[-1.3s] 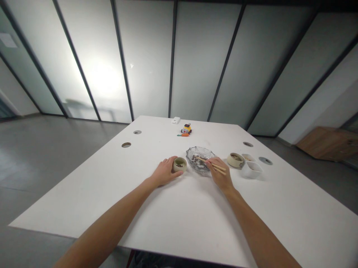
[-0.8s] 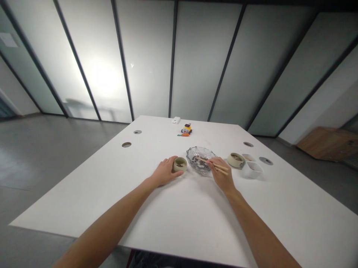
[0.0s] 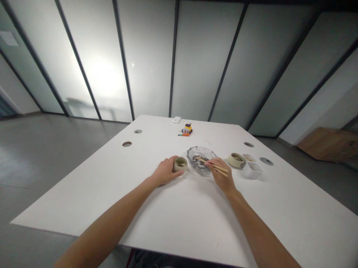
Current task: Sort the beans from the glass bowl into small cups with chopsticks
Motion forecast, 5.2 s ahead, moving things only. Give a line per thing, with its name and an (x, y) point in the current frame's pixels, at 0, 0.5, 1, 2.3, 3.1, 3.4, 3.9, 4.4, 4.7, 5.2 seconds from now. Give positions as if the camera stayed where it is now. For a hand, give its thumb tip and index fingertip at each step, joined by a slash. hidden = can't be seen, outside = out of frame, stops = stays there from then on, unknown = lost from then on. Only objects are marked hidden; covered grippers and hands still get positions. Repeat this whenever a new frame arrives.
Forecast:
pair of wooden chopsticks: (213, 166) (210, 167) (212, 167) (221, 165) (212, 167) (214, 166) (212, 166) (220, 164) (220, 167) (217, 166)
right hand: (207, 164)/(206, 166) (204, 166)/(202, 168) (205, 165)/(204, 166) (215, 161)/(212, 164) (206, 164)/(205, 167) (208, 163)/(206, 164) (206, 163)/(205, 166) (216, 159)/(212, 162) (215, 161)/(211, 165) (211, 164)/(209, 166)

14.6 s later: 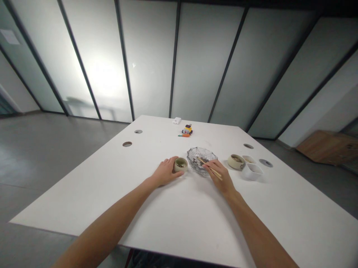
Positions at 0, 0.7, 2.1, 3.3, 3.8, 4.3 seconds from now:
pair of wooden chopsticks: (210, 169) (211, 167) (218, 168) stops
right hand: (205, 167)/(203, 169) (206, 165)/(205, 167) (210, 163)/(208, 165) stops

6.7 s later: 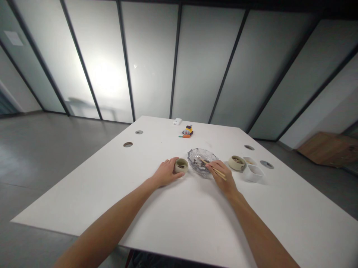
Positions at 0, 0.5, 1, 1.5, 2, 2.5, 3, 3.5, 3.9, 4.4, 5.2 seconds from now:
pair of wooden chopsticks: (213, 169) (220, 165) (222, 167) (221, 168) (224, 168) (221, 167) (225, 166) (225, 166) (220, 166) (228, 165) (219, 168)
right hand: (207, 167)/(205, 168) (216, 160)/(213, 164) (217, 163)/(215, 167) (214, 165)/(213, 167) (220, 160)/(216, 165) (215, 165)/(213, 168) (219, 161)/(218, 165) (218, 162)/(216, 165) (213, 164)/(212, 166) (223, 159)/(219, 162) (214, 165)/(213, 167)

